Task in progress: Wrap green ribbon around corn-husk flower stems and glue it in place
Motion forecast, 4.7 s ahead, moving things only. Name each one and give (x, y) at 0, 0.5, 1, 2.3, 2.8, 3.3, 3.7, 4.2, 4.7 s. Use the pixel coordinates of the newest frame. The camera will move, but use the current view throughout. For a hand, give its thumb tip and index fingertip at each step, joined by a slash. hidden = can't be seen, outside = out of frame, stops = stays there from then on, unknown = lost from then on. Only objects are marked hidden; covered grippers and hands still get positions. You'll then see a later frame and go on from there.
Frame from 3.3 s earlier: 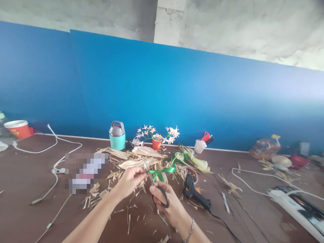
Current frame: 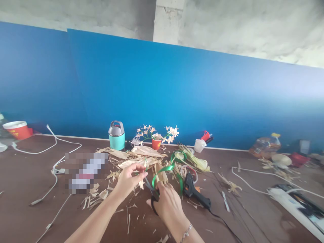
black-handled scissors: (153, 193) (151, 199) (147, 208) stops
corn-husk flower: (143, 179) (145, 181) (146, 180) (149, 188) (150, 195) (145, 197) (148, 196) (151, 196) (150, 202)
left hand: (146, 173)/(144, 173) (149, 176)/(146, 177) (149, 175)/(145, 176) (156, 184)/(147, 188) (153, 182)/(157, 185) (155, 184)/(148, 189) (156, 184)/(149, 187) (152, 179)/(155, 184) (154, 184)/(153, 191)
right hand: (151, 199)/(155, 190) (149, 205)/(152, 195) (155, 186)/(153, 184) (150, 189)/(150, 193) (149, 190)/(152, 195) (148, 193)/(150, 190) (150, 190)/(152, 192) (151, 189)/(155, 194) (150, 195)/(154, 198)

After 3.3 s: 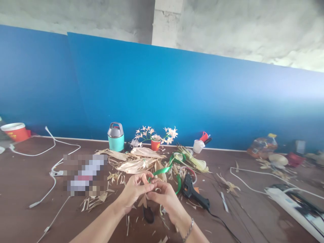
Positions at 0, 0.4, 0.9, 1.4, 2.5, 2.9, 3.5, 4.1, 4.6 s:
corn-husk flower: (145, 198) (147, 197) (150, 197) (150, 203) (160, 183) (160, 174) (161, 174) (160, 167) (142, 153)
left hand: (154, 185)/(148, 190) (155, 185)/(148, 188) (152, 180)/(155, 185) (154, 185)/(153, 192) (151, 181)/(152, 184) (159, 185)/(154, 189) (160, 189)/(157, 192) (142, 171)/(143, 169) (127, 165)/(127, 162)
right hand: (147, 194)/(149, 192) (149, 191)/(151, 193) (150, 190)/(154, 195) (150, 196)/(154, 199) (159, 182)/(157, 187) (157, 182)/(159, 185) (157, 184)/(160, 186) (156, 173)/(157, 176) (148, 158)/(142, 158)

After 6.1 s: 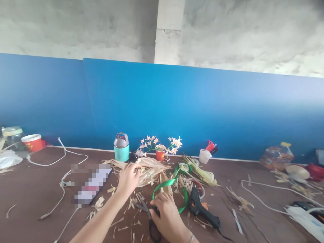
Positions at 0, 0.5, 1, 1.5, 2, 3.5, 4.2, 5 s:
black-handled scissors: (149, 215) (149, 215) (149, 215) (149, 215) (150, 216) (153, 224) stops
corn-husk flower: hidden hidden hidden hidden (132, 196) (136, 184) (154, 200) (153, 203)
left hand: (137, 172)/(142, 169) (141, 168)/(145, 173) (149, 177)/(153, 174) (152, 172)/(154, 171) (129, 195)/(135, 194) (140, 188)/(138, 193) (156, 202)/(154, 205) (155, 203)/(153, 207)
right hand: (153, 211)/(150, 209) (155, 208)/(151, 207) (155, 206)/(152, 208) (155, 207)/(152, 207) (153, 213)/(151, 210) (152, 204)/(149, 204) (152, 203)/(153, 209) (153, 206)/(151, 211)

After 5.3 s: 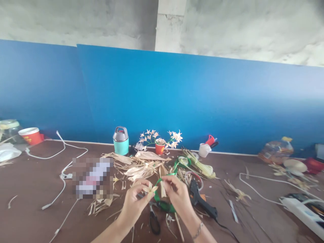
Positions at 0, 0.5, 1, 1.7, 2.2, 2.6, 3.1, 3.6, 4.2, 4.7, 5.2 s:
corn-husk flower: (150, 190) (147, 189) (146, 187) (145, 186) (144, 182) (143, 181) (143, 179) (140, 175) stops
thin flower stem: hidden hidden hidden hidden (151, 185) (149, 188) (147, 191) (147, 187) (146, 190) stops
left hand: (154, 191)/(151, 198) (150, 190)/(146, 197) (148, 188)/(145, 192) (148, 186)/(145, 191) (148, 184)/(148, 187) (148, 185)/(149, 187) (148, 185)/(149, 187) (143, 180)/(144, 183) (143, 182)/(146, 187) (143, 183)/(144, 188) (143, 183)/(144, 185)
right hand: (165, 182)/(163, 181) (185, 174)/(183, 176) (176, 181)/(174, 185) (180, 175)/(178, 176) (154, 187)/(151, 188) (153, 191)/(150, 192) (152, 192)/(149, 195) (152, 190)/(150, 194) (149, 193)/(148, 197) stops

